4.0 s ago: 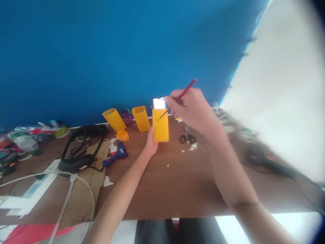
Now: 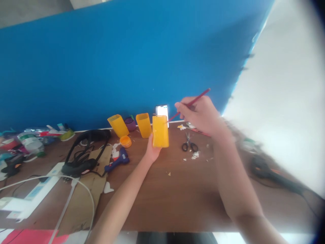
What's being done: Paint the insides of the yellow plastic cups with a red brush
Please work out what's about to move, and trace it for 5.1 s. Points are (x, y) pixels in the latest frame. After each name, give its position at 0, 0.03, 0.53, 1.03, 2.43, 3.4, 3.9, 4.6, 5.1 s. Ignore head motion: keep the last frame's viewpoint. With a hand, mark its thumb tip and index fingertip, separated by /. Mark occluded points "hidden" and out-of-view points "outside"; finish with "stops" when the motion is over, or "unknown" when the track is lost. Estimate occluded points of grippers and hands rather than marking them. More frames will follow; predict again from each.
red paintbrush: (187, 106) (187, 108) (186, 109) (183, 109) (172, 121) (181, 119) (178, 120) (188, 112) (186, 113)
right hand: (177, 107)/(183, 118) (177, 107)/(183, 118) (176, 107)/(183, 120) (174, 108)/(181, 119) (165, 121)/(174, 130) (174, 123)/(181, 131) (171, 122)/(179, 131) (179, 115)/(184, 125) (180, 115)/(186, 124)

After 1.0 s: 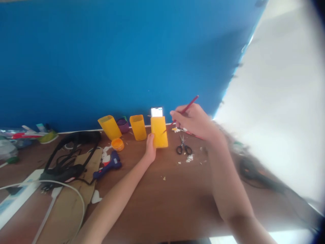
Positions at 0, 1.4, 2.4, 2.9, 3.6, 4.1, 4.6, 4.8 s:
red paintbrush: (181, 114) (169, 125) (178, 124) (175, 124) (186, 117) (184, 118) (185, 119) (176, 120)
right hand: (171, 112)/(178, 124) (162, 125)/(171, 135) (171, 127)/(178, 137) (169, 126)/(176, 136) (176, 119)/(181, 130) (177, 120)/(183, 129) (177, 120)/(183, 130) (168, 121)/(173, 131)

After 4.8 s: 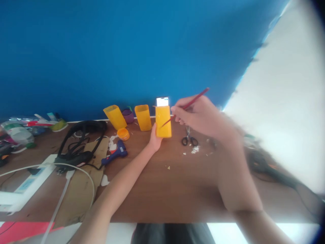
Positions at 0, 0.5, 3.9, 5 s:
red paintbrush: (185, 107) (186, 105) hidden (194, 98)

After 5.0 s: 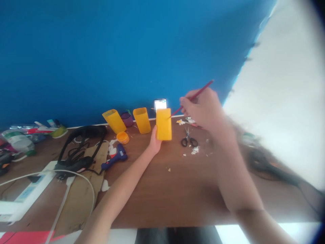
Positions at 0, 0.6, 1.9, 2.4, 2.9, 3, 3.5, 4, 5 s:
red paintbrush: (190, 100) hidden (202, 92) (202, 93) (203, 93) (203, 93) (187, 109) (192, 111) (201, 93)

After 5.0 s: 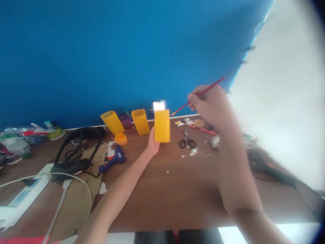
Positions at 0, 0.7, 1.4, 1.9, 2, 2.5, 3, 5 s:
yellow plastic cup: (162, 126) (163, 126) (161, 126) (163, 126) (163, 126) (164, 127) (164, 126) (168, 129)
red paintbrush: (198, 96) (200, 92) (202, 92) (201, 92) (202, 92) (185, 105) (198, 93) hidden
right hand: (190, 97)/(189, 102) (192, 92)/(190, 97) (191, 93)/(190, 99) (192, 93)/(190, 98) (191, 94)/(189, 100) (177, 107)/(179, 114) (187, 97)/(186, 103) unknown

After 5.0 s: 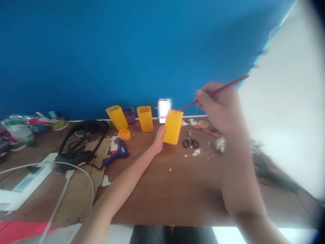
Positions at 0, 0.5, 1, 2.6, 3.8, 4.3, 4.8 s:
red paintbrush: hidden (191, 112) (205, 95) (208, 93) (209, 96) (205, 97) (197, 101)

